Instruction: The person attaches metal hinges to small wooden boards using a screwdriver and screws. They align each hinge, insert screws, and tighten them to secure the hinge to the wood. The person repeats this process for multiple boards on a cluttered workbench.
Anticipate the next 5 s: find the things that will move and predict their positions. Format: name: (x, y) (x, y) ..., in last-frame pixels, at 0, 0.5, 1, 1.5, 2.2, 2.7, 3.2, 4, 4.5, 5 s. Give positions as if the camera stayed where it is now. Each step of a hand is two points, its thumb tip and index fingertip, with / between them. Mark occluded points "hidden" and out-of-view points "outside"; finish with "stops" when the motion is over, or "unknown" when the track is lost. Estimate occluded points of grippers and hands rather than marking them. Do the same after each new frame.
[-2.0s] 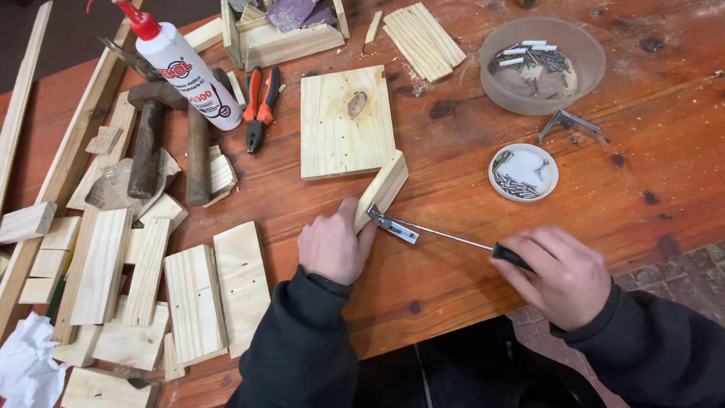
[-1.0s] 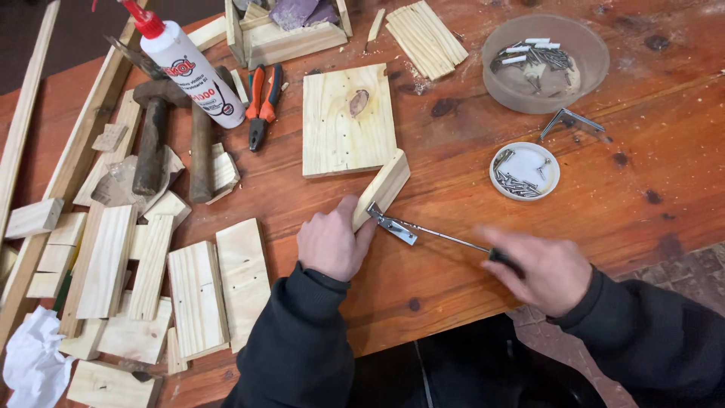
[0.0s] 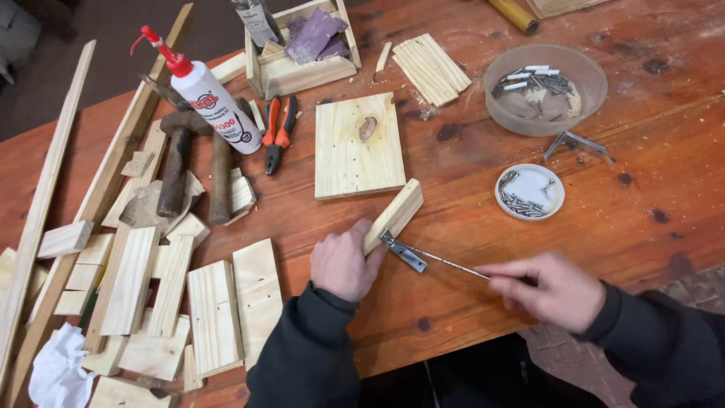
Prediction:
screwdriver with black and green handle: (492, 279) (491, 287) (524, 264) (508, 225) (487, 247) stops
narrow wooden board: (393, 215) (397, 223) (389, 215) (389, 218) (393, 252) (419, 255) (455, 218) (379, 187) (367, 186) (389, 149)
metal angle bracket: (402, 252) (403, 261) (397, 249) (399, 244) (429, 287) (423, 283) (457, 256) (388, 211) (378, 209) (391, 181)
wide wooden board with a knot: (358, 146) (358, 146) (358, 146) (358, 146) (358, 146) (356, 143) (363, 182) (393, 263) (393, 263) (391, 256)
left hand: (384, 246)/(368, 240) (385, 253)/(373, 237) (383, 244)/(365, 239) (382, 239)/(370, 236) (393, 264)/(384, 253) (371, 186)/(359, 167) (382, 240)/(367, 210) (368, 258)/(367, 253) (379, 246)/(376, 232) (376, 246)/(373, 218)
right hand: (497, 286)/(472, 273) (491, 298)/(477, 278) (515, 282)/(496, 267) (509, 240)/(508, 220) (405, 259)/(403, 227) (442, 260)/(441, 249) (484, 237)/(488, 215) (393, 194)/(392, 173) (376, 194)/(380, 174) (403, 170)/(406, 143)

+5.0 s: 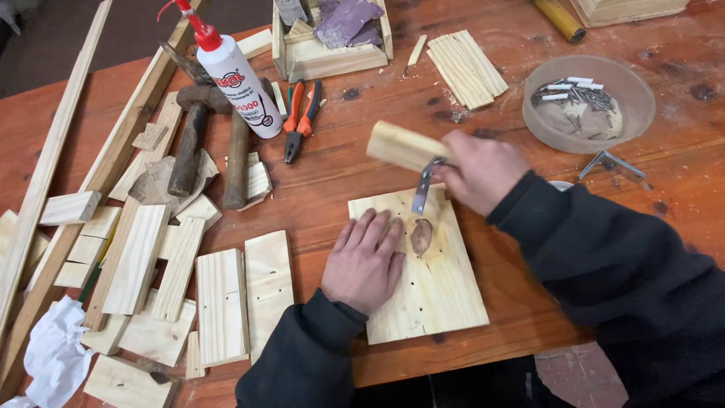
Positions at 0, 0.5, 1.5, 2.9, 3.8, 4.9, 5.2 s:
narrow wooden board: (425, 153) (446, 189) (422, 213) (421, 212) (430, 214) (413, 201) (412, 196)
metal angle bracket: (424, 187) (442, 224) (424, 246) (424, 244) (425, 240) (415, 227) (414, 219)
wide wooden board with a knot: (417, 266) (417, 275) (424, 280) (424, 276) (423, 274) (419, 257) (417, 258)
left hand: (402, 254)/(400, 224) (423, 288)/(380, 240) (408, 266)/(397, 248) (394, 253)/(400, 245) (418, 263)/(420, 250) (415, 262)/(415, 237) (481, 276)/(472, 245)
right hand: (437, 177)/(443, 149) (460, 209)/(468, 188) (432, 229)/(441, 209) (426, 225)/(434, 210) (458, 358)/(457, 312) (491, 311)/(470, 278) (481, 319)/(489, 289)

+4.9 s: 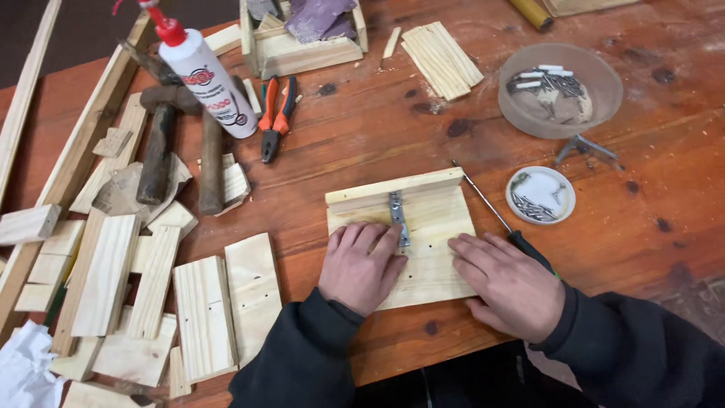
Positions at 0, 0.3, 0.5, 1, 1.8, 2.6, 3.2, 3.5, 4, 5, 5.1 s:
small metal screw: hidden hidden hidden hidden (563, 212) (440, 232) (401, 222) hidden hidden hidden hidden
left hand: (401, 255)/(400, 229) (468, 264)/(458, 233) (504, 244)/(507, 236) (546, 233)/(536, 207) (535, 214)/(540, 209) (396, 238)/(396, 237) (395, 252)/(399, 241) (394, 252)/(400, 241) (395, 250)/(401, 239) stops
right hand: (478, 297)/(456, 266) (470, 306)/(477, 276) (540, 275)/(534, 256) (525, 184)/(536, 176) (560, 214)/(564, 209) (436, 230)/(437, 232) (409, 216)/(403, 215) (404, 218)/(394, 217) (400, 218)/(391, 216) (470, 233)/(460, 215) (513, 243)/(511, 210)

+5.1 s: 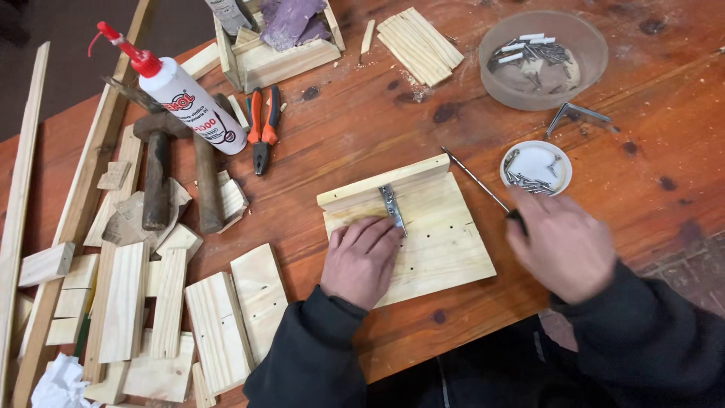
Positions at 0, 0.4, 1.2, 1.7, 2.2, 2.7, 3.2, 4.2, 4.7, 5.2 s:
screwdriver with black and green handle: (510, 213) (546, 171) (392, 156) (394, 157) (386, 155) (375, 160) (388, 151) (356, 173) (360, 167) (355, 181)
left hand: (395, 244)/(403, 231) (387, 224)/(376, 210) (387, 218)/(385, 218) (387, 217)/(385, 219) (388, 217)/(385, 219) (389, 217)/(387, 218) (390, 219)/(387, 218) (391, 220)/(381, 229) (393, 225)/(386, 216) (390, 231)/(379, 237)
right hand: (511, 224)/(506, 191) (559, 181)/(568, 159) (409, 147)/(404, 82) (411, 142)/(399, 85) (408, 137)/(368, 84) (370, 158)/(373, 105) (366, 157)/(385, 110) (333, 189)/(351, 145) (341, 175)/(358, 128) (328, 197)/(344, 156)

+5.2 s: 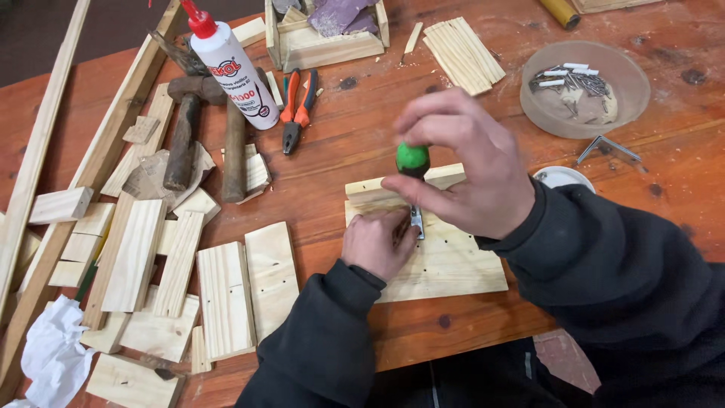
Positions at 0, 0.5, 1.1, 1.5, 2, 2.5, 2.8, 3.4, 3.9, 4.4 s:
screwdriver with black and green handle: (413, 170) (414, 163) (405, 154) (421, 152) (404, 169) (403, 170) (426, 150) (438, 156) (415, 170) (411, 169)
right hand: (380, 182)/(410, 143) (386, 169)/(385, 131) (378, 168)/(393, 119) (401, 163)/(404, 128) (394, 180)/(396, 137) (411, 166)/(388, 127) (397, 153)/(424, 109) (415, 146)/(439, 111) (438, 159)/(399, 151) (414, 186)/(393, 166)

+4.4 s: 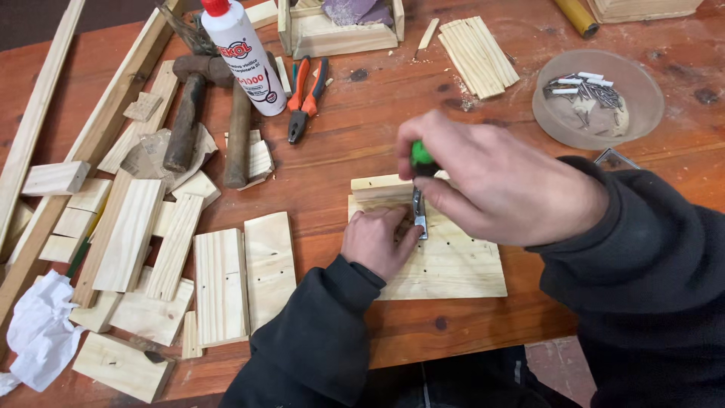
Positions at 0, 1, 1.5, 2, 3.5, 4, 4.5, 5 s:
screwdriver with black and green handle: (424, 170) (600, 233) (565, 242) (520, 281) stops
small metal screw: hidden hidden hidden hidden (581, 228) (467, 207) (419, 225) (418, 230)
left hand: (417, 230)/(402, 228) (431, 246)/(411, 211) (448, 279)/(418, 212) (561, 293)/(556, 243) (577, 236)/(573, 235) (433, 219)/(426, 209) (423, 248)/(414, 220) (425, 249)/(415, 219)
right hand: (426, 187)/(407, 166) (517, 217)/(567, 196) (555, 275)/(554, 266) (572, 253)/(578, 236) (594, 224)/(601, 213) (471, 204)/(462, 203) (430, 223)/(423, 225) (426, 229)/(428, 228)

